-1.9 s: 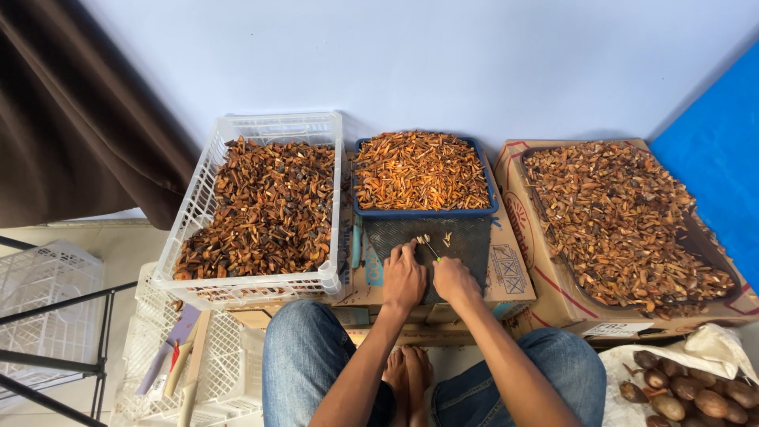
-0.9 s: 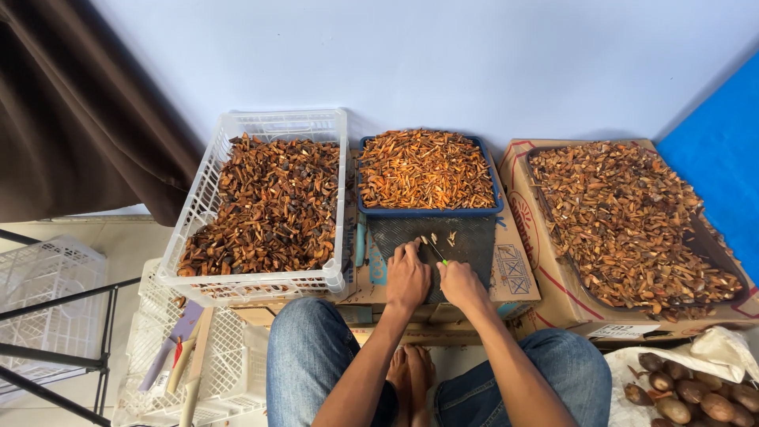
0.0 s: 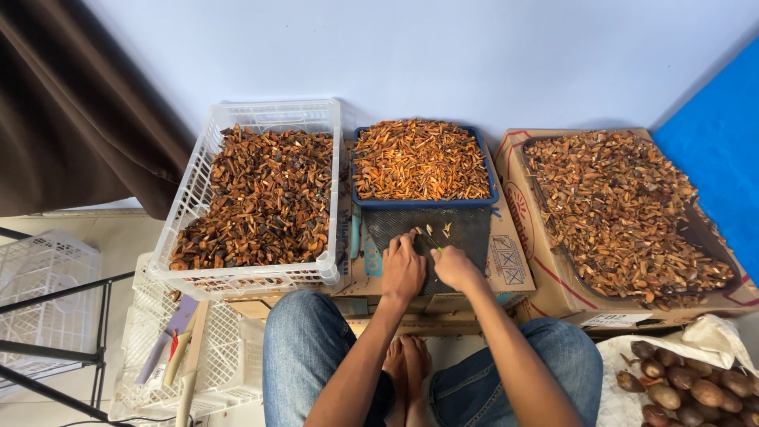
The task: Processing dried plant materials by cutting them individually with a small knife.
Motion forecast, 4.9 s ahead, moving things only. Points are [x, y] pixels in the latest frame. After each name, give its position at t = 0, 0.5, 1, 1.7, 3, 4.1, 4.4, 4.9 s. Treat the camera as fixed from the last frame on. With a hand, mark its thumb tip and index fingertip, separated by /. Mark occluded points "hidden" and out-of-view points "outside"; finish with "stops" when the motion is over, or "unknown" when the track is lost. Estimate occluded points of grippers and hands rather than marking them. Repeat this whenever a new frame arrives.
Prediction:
small green-handled knife: [438, 248] [445, 253] [441, 251] [442, 249] [455, 279] [436, 249] stops
right hand: [435, 251]/[440, 268] [443, 257]/[448, 274] [438, 254]/[443, 272] [442, 253]/[447, 271] [456, 295]/[466, 292] [435, 255]/[445, 266] [433, 257]/[444, 269] [436, 253]/[442, 273]

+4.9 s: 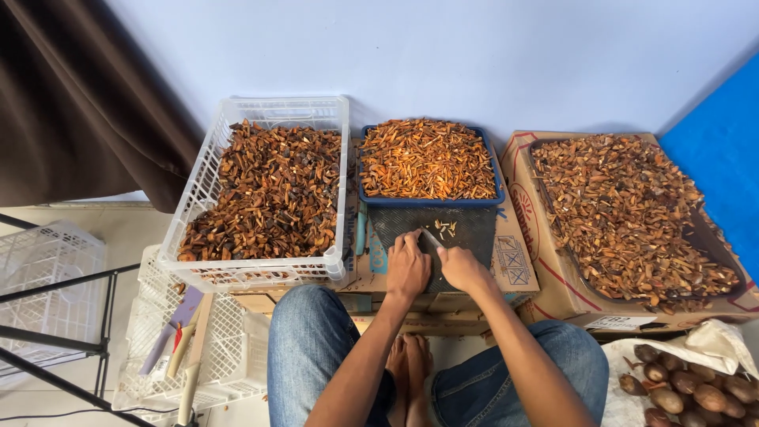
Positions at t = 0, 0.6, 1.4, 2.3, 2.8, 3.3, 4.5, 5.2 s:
small green-handled knife: [440, 248] [436, 251] [460, 245] [425, 243] hidden hidden [420, 239] [427, 247]
left hand: [424, 256]/[418, 238] [411, 250]/[401, 236] [446, 204]/[427, 194] [310, 137]/[300, 132] [269, 157]/[250, 146] [263, 181]/[254, 161] [362, 170]/[349, 152] [404, 222]/[396, 211]
right hand: [442, 250]/[447, 271] [433, 256]/[443, 273] [456, 245]/[467, 260] [403, 221]/[414, 212] [306, 167]/[306, 170] [285, 176]/[287, 178] [390, 185]/[391, 189] [431, 260]/[437, 251]

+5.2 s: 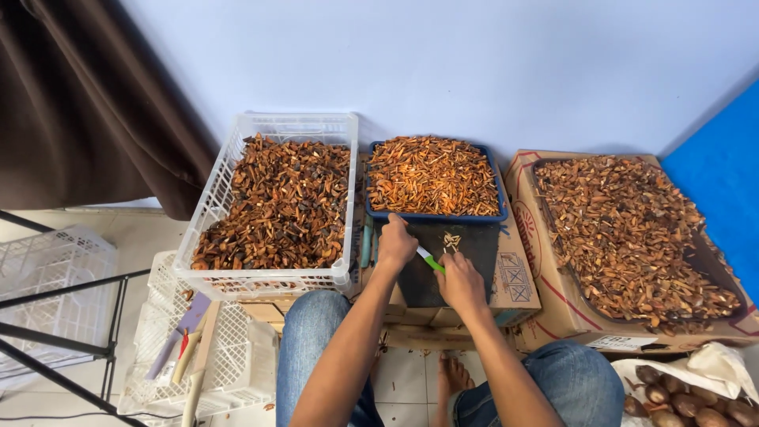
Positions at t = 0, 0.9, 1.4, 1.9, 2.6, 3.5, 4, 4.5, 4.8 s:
left hand: [410, 238]/[403, 227] [409, 252]/[409, 231] [411, 260]/[409, 240] [414, 264]/[411, 248] [420, 264]/[411, 251] [420, 266]/[408, 249] [421, 267]/[411, 253] stops
right hand: [436, 276]/[442, 267] [439, 276]/[442, 275] [432, 278]/[435, 275] [429, 273]/[435, 278] [424, 263]/[430, 271] [422, 266]/[428, 277] [422, 266]/[429, 269] stops

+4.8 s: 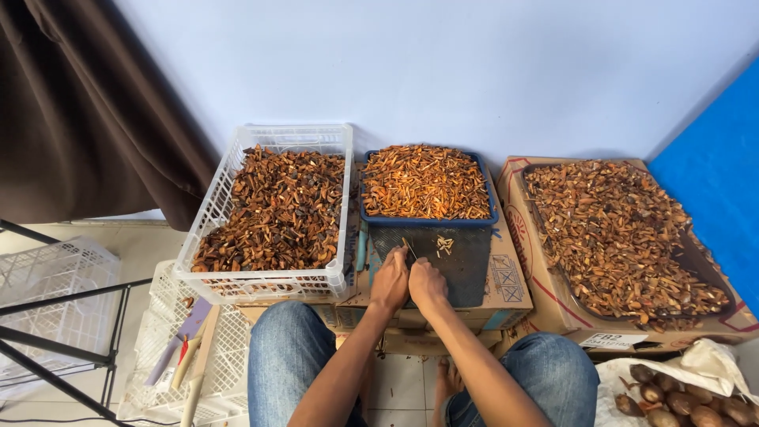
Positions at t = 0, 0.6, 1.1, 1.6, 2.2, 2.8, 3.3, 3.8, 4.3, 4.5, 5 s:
small green-handled knife: [416, 260] [417, 261] [417, 259] [423, 266] [427, 278] [426, 273] [429, 272] [432, 260] [437, 264] [427, 266] [445, 255]
right hand: [418, 267]/[422, 273] [414, 269]/[418, 277] [417, 270]/[423, 275] [421, 272]/[426, 282] [426, 282]/[431, 295] [424, 276]/[428, 291] [427, 277]/[430, 291] [431, 262]/[435, 274] [433, 268]/[441, 281] [423, 270]/[431, 283] [442, 256]/[448, 270]

